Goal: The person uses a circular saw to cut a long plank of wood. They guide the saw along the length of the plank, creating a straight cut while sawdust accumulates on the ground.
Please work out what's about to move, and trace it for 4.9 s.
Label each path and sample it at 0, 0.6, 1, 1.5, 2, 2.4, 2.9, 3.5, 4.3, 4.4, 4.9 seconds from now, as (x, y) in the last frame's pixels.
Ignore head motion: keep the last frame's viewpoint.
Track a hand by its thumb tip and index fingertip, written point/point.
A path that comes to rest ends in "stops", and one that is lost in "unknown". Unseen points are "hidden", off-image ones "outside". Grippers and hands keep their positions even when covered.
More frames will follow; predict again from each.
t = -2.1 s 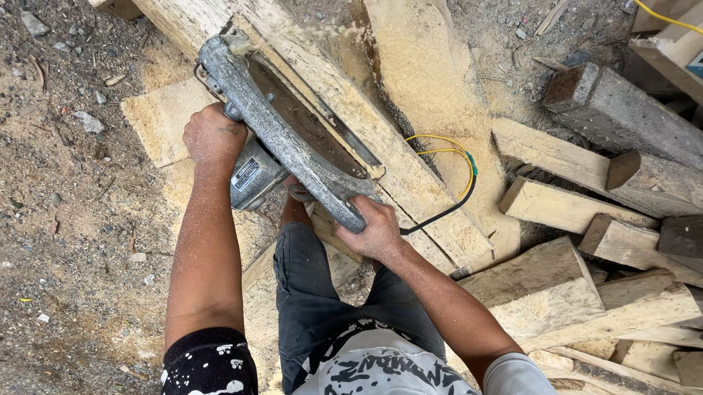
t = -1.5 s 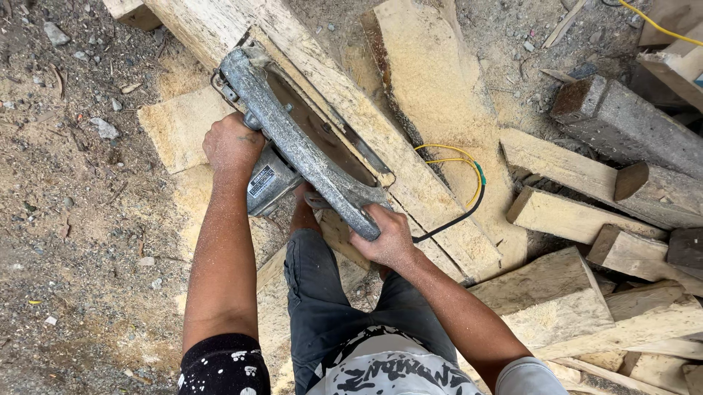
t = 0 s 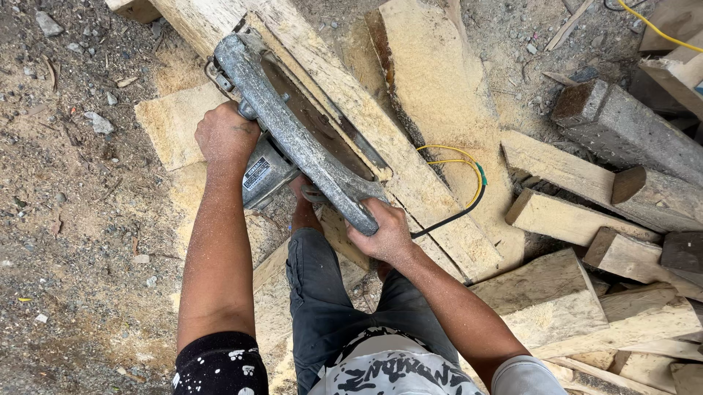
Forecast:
right hand: (351, 223)/(357, 206) (350, 222)/(357, 204) (349, 223)/(357, 202) (349, 225)/(356, 203) (349, 229)/(357, 207) (340, 225)/(354, 205) (340, 225)/(354, 206) (337, 222)/(353, 208) stops

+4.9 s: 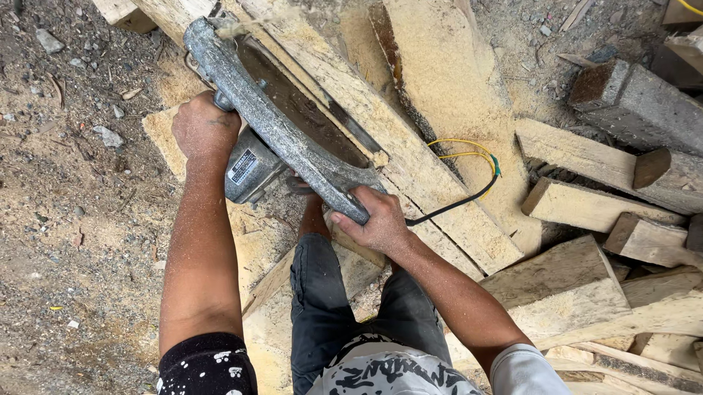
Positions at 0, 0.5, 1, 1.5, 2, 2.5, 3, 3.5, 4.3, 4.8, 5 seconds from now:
gray circular saw: (277, 129) (278, 129) (274, 126) (271, 123) (271, 121) (267, 119) (267, 118) (265, 116) (263, 115) stops
left hand: (228, 111)/(221, 109) (226, 108)/(218, 108) (221, 106)/(213, 100) (222, 103)/(211, 102) (223, 102)/(210, 100) (221, 97)/(210, 98) (218, 97)/(208, 97) (217, 93)/(208, 98) (218, 91)/(205, 98) (215, 87)/(203, 96) (214, 86)/(201, 93)
right hand: (334, 217)/(350, 201) (333, 218)/(349, 198) (328, 213)/(345, 195) (328, 214)/(344, 192) (327, 212)/(344, 195) (324, 211)/(342, 195) (324, 211)/(341, 193) (323, 209)/(338, 187) (322, 204)/(339, 190) stops

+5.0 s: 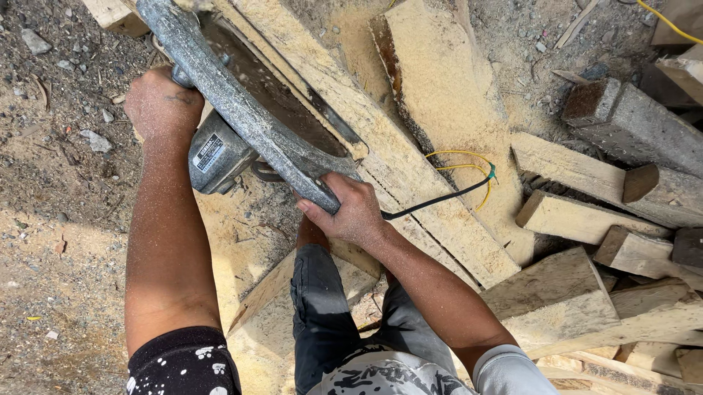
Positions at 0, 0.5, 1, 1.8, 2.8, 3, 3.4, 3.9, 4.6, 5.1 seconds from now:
gray circular saw: (243, 109) (240, 106) (236, 105) (232, 103) (230, 101) (230, 102) (231, 101) (232, 100) (234, 99) (227, 96)
left hand: (196, 78)/(181, 85) (194, 72)/(178, 81) (181, 83)/(170, 85) (179, 77)/(168, 79) (181, 71)/(166, 75) (179, 73)/(165, 76) (178, 74)/(162, 74) (184, 71)/(163, 72) (178, 67)/(154, 69) (176, 67)/(150, 64)
right hand: (301, 205)/(320, 188) (303, 202)/(317, 178) (302, 198)/(313, 177) (297, 196)/(309, 176) (295, 196)/(305, 175) (295, 196)/(305, 177) (295, 196)/(305, 171) (293, 193)/(311, 170) (292, 193)/(308, 166) (290, 190)/(302, 167)

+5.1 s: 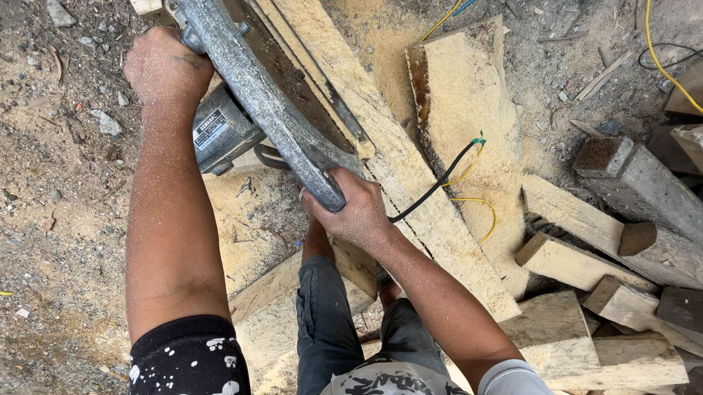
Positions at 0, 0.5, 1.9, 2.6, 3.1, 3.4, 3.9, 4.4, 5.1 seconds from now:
gray circular saw: (255, 93) (249, 88) (249, 85) (245, 83) (246, 84) (243, 86) (238, 83) (249, 77) (248, 79)
left hand: (203, 55)/(178, 48) (202, 62)/(181, 54) (179, 52)/(173, 46) (176, 51)/(166, 30) (181, 49)/(170, 36) (175, 50)/(164, 31) (178, 47)/(166, 32) (185, 50)/(182, 54) (200, 65)/(194, 60)
right hand: (306, 196)/(321, 175) (310, 196)/(322, 176) (302, 190)/(314, 170) (304, 192)/(314, 173) (303, 192)/(313, 169) (303, 193)/(314, 170) (300, 191)/(311, 167) (302, 179)/(311, 153) (309, 185)/(316, 165)

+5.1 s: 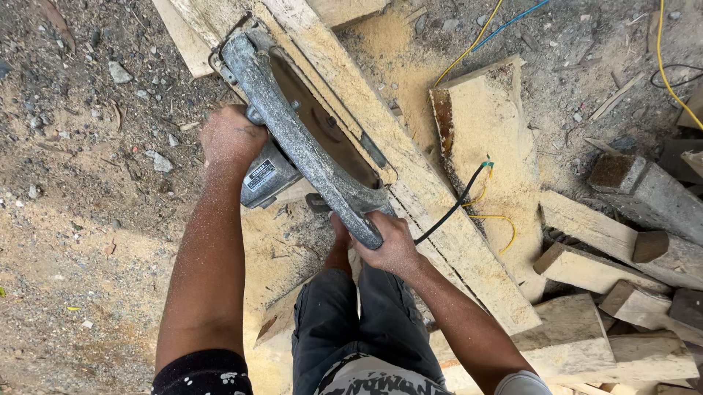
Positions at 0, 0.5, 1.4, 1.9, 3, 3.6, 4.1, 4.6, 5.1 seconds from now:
gray circular saw: (299, 140) (296, 137) (295, 132) (292, 130) (290, 129) (291, 127) (286, 128) (280, 125) (280, 125)
left hand: (256, 128)/(250, 123) (258, 125)/(248, 119) (257, 119)/(244, 114) (256, 120)/(242, 113) (253, 113)/(237, 106) (246, 108)/(227, 101) (241, 108)/(226, 101) (242, 118)/(230, 106) (240, 107)/(229, 101)
right hand: (355, 232)/(360, 214) (354, 232)/(358, 214) (353, 228)/(358, 215) (352, 230)/(357, 214) (346, 232)/(357, 212) stops

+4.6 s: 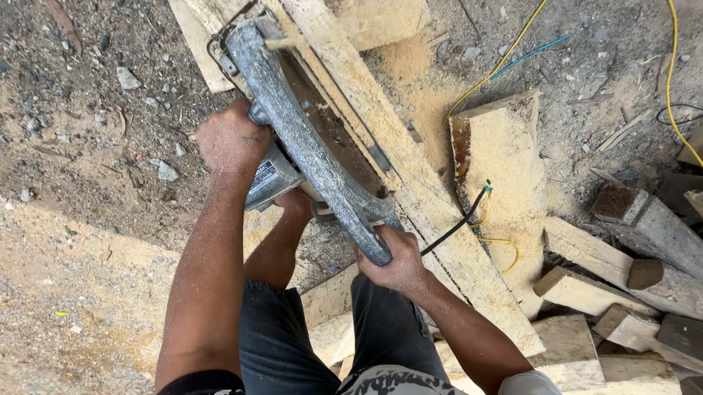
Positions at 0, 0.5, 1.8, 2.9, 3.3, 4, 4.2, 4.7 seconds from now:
gray circular saw: (301, 143) (302, 143) (297, 135) (292, 132) (293, 132) (294, 133) (299, 149) (279, 132)
left hand: (261, 131)/(249, 119) (260, 120)/(249, 113) (257, 118)/(242, 109) (257, 115)/(237, 106) (252, 116)/(238, 106) (249, 107)/(233, 101) (251, 123)/(233, 114) (233, 127)/(220, 113)
right hand: (361, 252)/(370, 242) (359, 251)/(365, 234) (355, 243)/(361, 229) (353, 242)/(361, 230) (354, 238)/(361, 224) (346, 238)/(358, 222) (341, 249)/(355, 233) (331, 247)/(347, 231)

